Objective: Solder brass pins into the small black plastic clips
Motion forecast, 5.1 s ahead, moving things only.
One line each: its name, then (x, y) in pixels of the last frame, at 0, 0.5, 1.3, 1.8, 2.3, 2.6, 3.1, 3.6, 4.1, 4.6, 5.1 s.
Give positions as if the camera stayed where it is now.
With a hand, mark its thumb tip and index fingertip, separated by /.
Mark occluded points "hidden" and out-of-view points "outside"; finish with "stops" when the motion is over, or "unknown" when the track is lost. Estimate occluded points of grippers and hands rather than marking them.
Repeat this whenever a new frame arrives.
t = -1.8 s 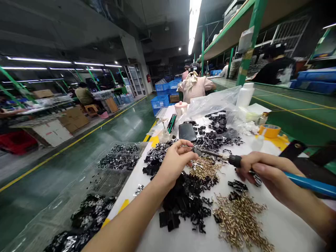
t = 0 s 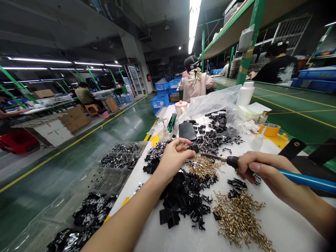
blue soldering iron: (260, 169) (259, 169) (280, 164) (246, 166) (255, 163) (245, 174) (242, 166) (248, 163) (252, 177) (255, 170) (252, 173)
small black plastic clip: (194, 148) (194, 149) (195, 150) (219, 168) (213, 157) (200, 148) (203, 152) (209, 159) (217, 163) (218, 158) (218, 159)
left hand: (196, 153)/(192, 145) (197, 154)/(192, 145) (196, 154)/(193, 146) (215, 172)/(223, 169) (213, 166)/(214, 155) (202, 153)/(202, 145) (207, 157)/(208, 150) (214, 165)/(214, 155) (223, 172)/(219, 156) (220, 166)/(217, 153) (218, 168)/(218, 153)
right hand: (246, 163)/(243, 176) (248, 164)/(245, 177) (260, 156)/(254, 165) (223, 173)/(238, 170) (229, 163)/(243, 163) (227, 173)/(236, 176) (236, 163)/(234, 163) (236, 160)/(239, 161) (229, 171)/(239, 176) (229, 168)/(243, 169) (230, 168)/(238, 170)

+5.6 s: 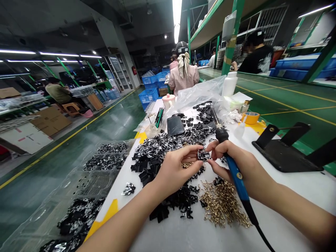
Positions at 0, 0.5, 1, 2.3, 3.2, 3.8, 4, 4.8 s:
blue soldering iron: (232, 164) (228, 166) (228, 165) (229, 169) (232, 171) (236, 172) (235, 177) (235, 161)
small black plastic clip: (204, 155) (202, 158) (202, 155) (200, 156) (203, 164) (202, 163) (201, 164) (203, 159)
left hand: (203, 164)/(204, 149) (205, 166)/(205, 154) (206, 164)/(205, 149) (199, 159)/(198, 149) (201, 166)/(205, 155) stops
right hand: (214, 162)/(219, 162) (212, 164)/(217, 164) (210, 164)/(215, 161) (211, 167)/(216, 166) (216, 168)/(219, 172) (214, 167)/(221, 170) (215, 170)/(221, 175) (212, 164)/(224, 161)

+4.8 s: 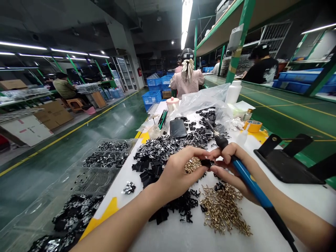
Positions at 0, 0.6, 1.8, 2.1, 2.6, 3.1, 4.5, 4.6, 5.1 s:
blue soldering iron: (239, 167) (246, 165) (250, 160) (247, 162) (247, 161) (250, 159) (243, 162) (234, 168) (227, 177)
small black plastic clip: (207, 162) (185, 145) (186, 148) (185, 149) (188, 150) (189, 150) hidden hidden hidden
left hand: (205, 168)/(209, 156) (186, 149)/(185, 141) (186, 153)/(185, 144) (187, 155)/(189, 144) (188, 157)/(189, 147) (190, 156)/(188, 149) (170, 156)/(173, 150) (172, 158)/(178, 148) (173, 155)/(181, 152)
right hand: (215, 167)/(227, 166) (232, 163)/(226, 168) (236, 154)/(230, 161) (233, 157)/(229, 166) (234, 156)/(229, 164) (236, 154)/(231, 162) (233, 161)/(235, 161) (226, 165)/(229, 167) (225, 175)/(222, 178)

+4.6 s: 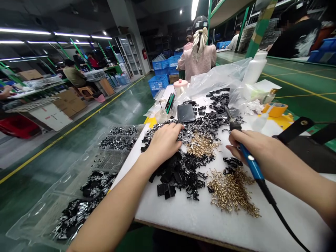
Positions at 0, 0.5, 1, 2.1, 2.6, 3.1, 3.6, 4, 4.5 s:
blue soldering iron: (247, 153) (237, 161) (236, 161) (237, 163) (235, 164) (237, 164) (237, 160) (235, 162) (240, 161)
small black plastic clip: hidden hidden hidden hidden (176, 146) (200, 141) (209, 145) (211, 146) (212, 145)
left hand: (179, 141)/(185, 131) (180, 139)/(188, 136) (178, 129)/(183, 127) (176, 152)/(189, 152) (172, 144)/(182, 145) (199, 142)/(205, 139) (211, 152)/(216, 141) (213, 147)/(213, 138) (212, 147)/(214, 137)
right hand: (237, 150)/(240, 152) (235, 160)/(231, 162) (236, 160)/(232, 164) (221, 157)/(225, 163) (223, 158)/(224, 163) (226, 158)/(226, 165) (225, 155)/(227, 161) (223, 155)/(223, 160) (223, 155)/(225, 157)

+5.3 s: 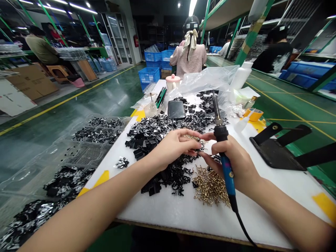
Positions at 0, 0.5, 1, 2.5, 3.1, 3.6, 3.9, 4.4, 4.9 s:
blue soldering iron: (226, 162) (226, 162) (232, 151) (245, 148) (253, 147) (245, 149) (246, 148) (244, 150) (250, 149)
small black plastic clip: (200, 147) (202, 145) (200, 143) (184, 127) stops
left hand: (203, 145)/(204, 138) (200, 140)/(207, 142) (200, 149)/(208, 140) (185, 130)/(183, 122) (184, 130)/(182, 122) (185, 132)/(184, 123) (186, 132)/(184, 122) (186, 132)/(183, 124) (184, 130)/(180, 122)
right hand: (210, 155)/(212, 159) (212, 153)/(214, 157) (209, 148)/(220, 147) (232, 142)/(223, 147) (240, 140)/(229, 145) (232, 142)/(223, 148) (231, 141)/(223, 148) (232, 142)/(224, 148) (235, 142)/(227, 147)

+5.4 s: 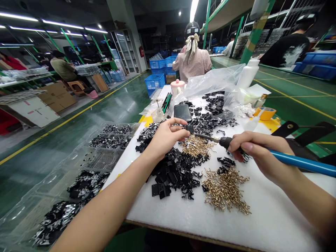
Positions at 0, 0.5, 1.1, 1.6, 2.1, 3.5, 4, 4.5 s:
blue soldering iron: (255, 150) (256, 150) (256, 149) (254, 141) (239, 149) (221, 147) (237, 147) (225, 150)
small black plastic clip: (190, 130) (190, 130) (187, 128) (202, 137) (215, 143) (202, 139) (210, 145) (206, 152)
left hand: (190, 134)/(188, 126) (191, 133)/(187, 126) (190, 131)/(184, 125) (201, 143)/(202, 135) (214, 149)/(216, 145) (205, 145)/(207, 138) (214, 152)/(209, 140) (210, 145)/(208, 148)
right hand: (240, 143)/(231, 151) (241, 143)/(232, 151) (241, 144)/(232, 152) (231, 133)/(230, 138) (216, 150)/(228, 147) (221, 142)/(216, 143) (220, 146)/(227, 144) (215, 152)/(219, 155)

